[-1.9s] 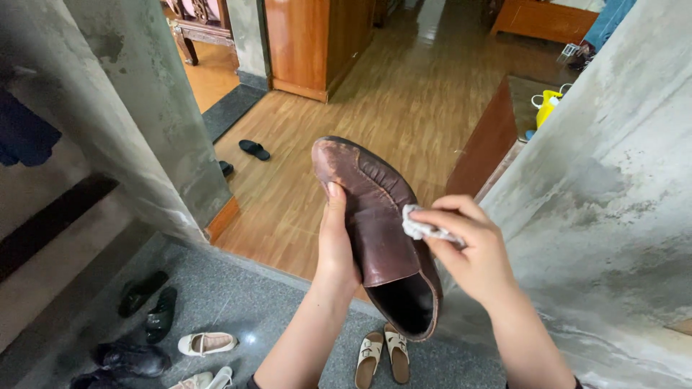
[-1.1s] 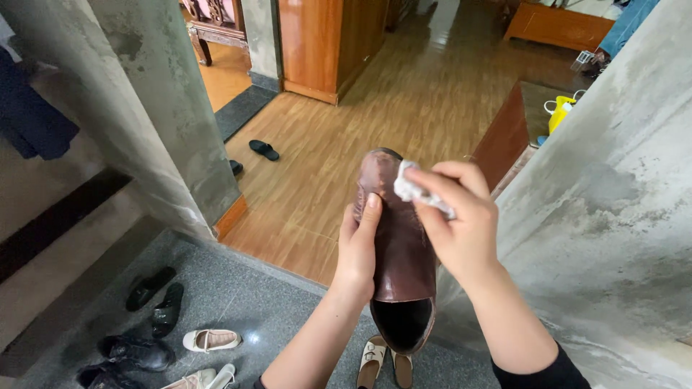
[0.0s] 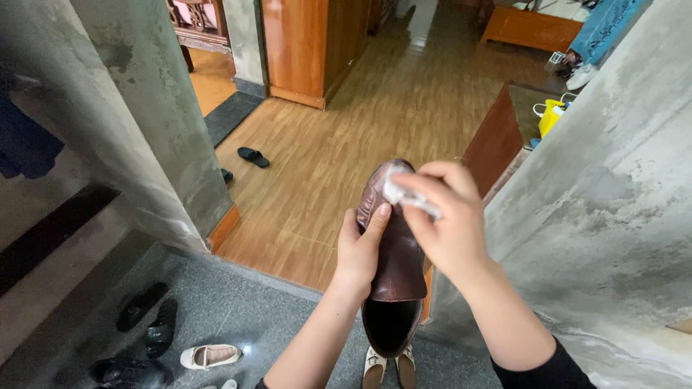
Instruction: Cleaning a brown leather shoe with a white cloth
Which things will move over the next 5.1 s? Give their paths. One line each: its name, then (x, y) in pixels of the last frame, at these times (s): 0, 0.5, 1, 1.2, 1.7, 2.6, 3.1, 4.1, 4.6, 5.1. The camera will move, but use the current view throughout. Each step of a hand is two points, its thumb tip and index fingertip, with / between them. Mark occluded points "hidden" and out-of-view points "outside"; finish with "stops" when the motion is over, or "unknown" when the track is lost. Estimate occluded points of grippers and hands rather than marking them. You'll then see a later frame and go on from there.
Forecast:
brown leather shoe: (396, 257) (384, 251) (365, 248) (362, 253) (359, 266) (368, 254) (376, 253) (381, 260) (422, 256) (439, 262)
white cloth: (404, 191) (389, 175) (367, 170) (353, 189) (345, 202) (385, 198) (396, 207) (370, 205) (431, 198) (460, 203)
left hand: (383, 206)/(382, 205) (376, 201)/(369, 204) (362, 203)/(350, 205) (364, 212)/(343, 213) (363, 218)/(346, 211) (370, 224)/(351, 219) (370, 221)/(369, 213) (381, 218)/(377, 211) (423, 208)/(408, 205) (436, 215)/(422, 217)
right hand: (405, 211)/(393, 187) (396, 189)/(385, 167) (371, 182)/(365, 157) (355, 202)/(350, 178) (347, 215)/(347, 192) (389, 205)/(382, 181) (405, 208)/(400, 187) (377, 222)/(370, 198) (430, 216)/(424, 191) (459, 223)/(451, 201)

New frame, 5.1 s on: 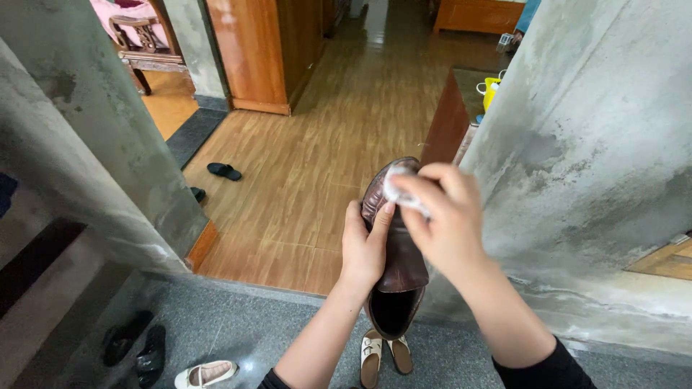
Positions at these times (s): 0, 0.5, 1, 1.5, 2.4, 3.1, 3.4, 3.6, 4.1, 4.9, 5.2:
brown leather shoe: (398, 249) (389, 242) (372, 238) (364, 243) (350, 235) (342, 236) (339, 236) (341, 234) (344, 233) (351, 243) (356, 237)
white cloth: (401, 189) (402, 186) (392, 177) (366, 165) (371, 202) (351, 210) (340, 214) (340, 208) (366, 186) (396, 205) (403, 199)
left hand: (389, 204)/(378, 207) (369, 199)/(374, 202) (345, 190)/(357, 191) (364, 204)/(354, 192) (335, 192)/(334, 186) (313, 190)/(327, 191) (310, 190)/(325, 193) (313, 187)/(327, 189) (321, 189)/(332, 190) (326, 228)/(358, 212) (336, 227)/(356, 197)
right hand: (404, 208)/(391, 188) (409, 201)/(394, 182) (390, 192)/(386, 170) (368, 177)/(357, 152) (371, 212)/(367, 190) (356, 217)/(350, 200) (342, 228)/(331, 211) (346, 216)/(340, 196) (348, 193)/(366, 162) (372, 204)/(382, 172) (390, 191)/(418, 157)

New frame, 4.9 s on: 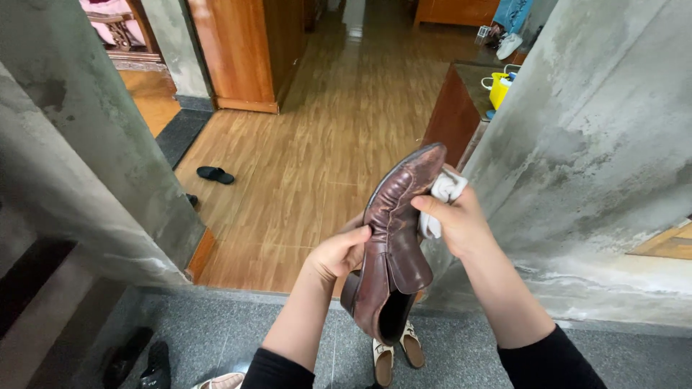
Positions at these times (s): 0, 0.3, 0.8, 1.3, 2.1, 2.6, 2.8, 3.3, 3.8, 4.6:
brown leather shoe: (394, 240) (399, 234) (405, 231) (403, 233) (397, 230) (397, 230) (395, 233) (392, 236) (396, 229) (388, 241)
white cloth: (440, 199) (445, 192) (412, 192) (425, 170) (405, 193) (407, 189) (397, 201) (389, 209) (395, 203) (379, 210)
left hand: (368, 228)/(390, 209) (383, 225)/(390, 193) (394, 232)/(386, 183) (395, 235)/(387, 187) (392, 233)/(382, 184) (391, 233)/(381, 184) (389, 230)/(381, 184) (386, 229)/(378, 184) (383, 229)/(379, 184) (361, 231)/(378, 215)
right hand: (417, 199)/(422, 167) (434, 185)/(457, 150) (412, 206)/(408, 187) (431, 182)/(425, 163) (412, 200)/(410, 185) (417, 198)/(413, 178) (401, 216)/(395, 200) (394, 222)/(387, 203) (407, 210)/(400, 192) (390, 214)/(376, 199)

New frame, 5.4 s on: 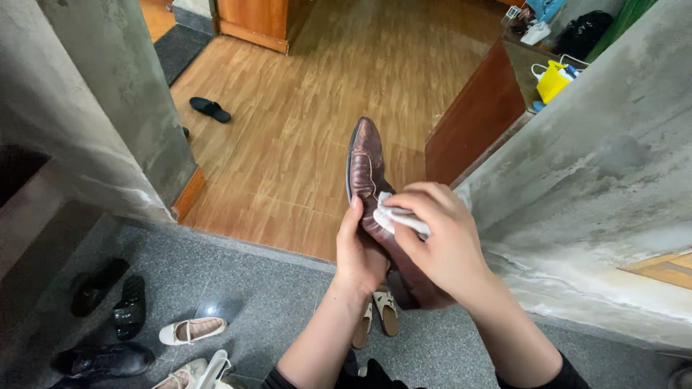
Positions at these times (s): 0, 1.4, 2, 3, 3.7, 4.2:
brown leather shoe: (381, 221) (385, 195) (375, 195) (375, 187) (374, 179) (376, 175)
white cloth: (396, 216) (370, 224) (397, 208) (400, 210) (371, 219) (373, 212)
left hand: (354, 199)/(381, 192) (350, 206)/(360, 199) (338, 203)/(348, 190) (325, 204)/(338, 193) stops
right hand: (398, 220)/(394, 200) (383, 238)/(368, 215) (403, 224)/(388, 202) (400, 218)/(391, 203) (375, 233)/(365, 209) (375, 226)/(363, 204)

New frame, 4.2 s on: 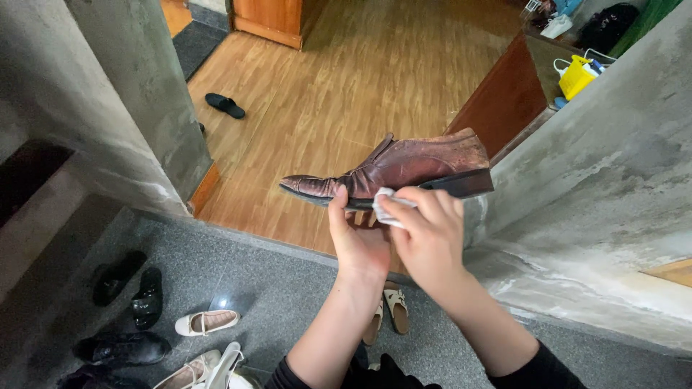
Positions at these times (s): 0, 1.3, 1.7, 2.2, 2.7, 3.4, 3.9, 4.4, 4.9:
brown leather shoe: (391, 170) (389, 200) (408, 196) (420, 213) (417, 213) (424, 218) (424, 221) (418, 214) (419, 202)
white cloth: (389, 206) (426, 203) (438, 199) (411, 188) (413, 189) (444, 174) (457, 176) (468, 189) (468, 215)
left hand: (339, 193)/(357, 189) (358, 187)/(356, 177) (411, 210)/(362, 177) (428, 233)/(384, 181) (423, 234)/(381, 179) (431, 247)/(392, 183) (426, 253)/(397, 184) (426, 241)/(372, 179) (409, 204)/(378, 187)
right hand: (392, 220)/(380, 198) (418, 207)/(414, 183) (437, 198)/(434, 173) (413, 203)/(404, 183) (417, 204)/(406, 181) (446, 175)/(443, 150) (461, 174)/(463, 149) (472, 182)/(477, 161) (471, 225)/(463, 201)

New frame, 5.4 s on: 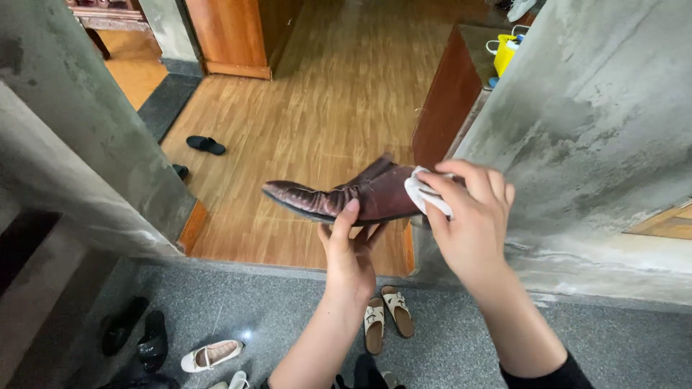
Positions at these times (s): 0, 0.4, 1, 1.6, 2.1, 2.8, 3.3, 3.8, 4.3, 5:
brown leather shoe: (373, 194) (383, 178) (383, 166) (389, 153) (400, 160) (385, 178) (384, 176) (394, 172) (400, 181) (385, 191)
white cloth: (425, 192) (430, 195) (432, 187) (419, 212) (403, 195) (453, 171) (443, 181) (414, 193) (406, 211) (419, 207)
left hand: (353, 206)/(336, 201) (358, 197)/(341, 186) (364, 188)/(341, 180) (359, 181)/(345, 159) (366, 192)/(367, 178) (379, 202)/(349, 176) (381, 202)/(349, 176) (396, 211)/(372, 171) (392, 221)/(375, 180) (385, 238)/(356, 174)
right hand: (424, 205)/(418, 179) (437, 205)/(428, 181) (444, 198)/(429, 173) (426, 227)/(416, 201) (410, 205)/(404, 179) (454, 180)/(455, 153) (446, 191)/(444, 163) (421, 204)/(407, 183) (416, 222)/(400, 201) (429, 222)/(415, 195)

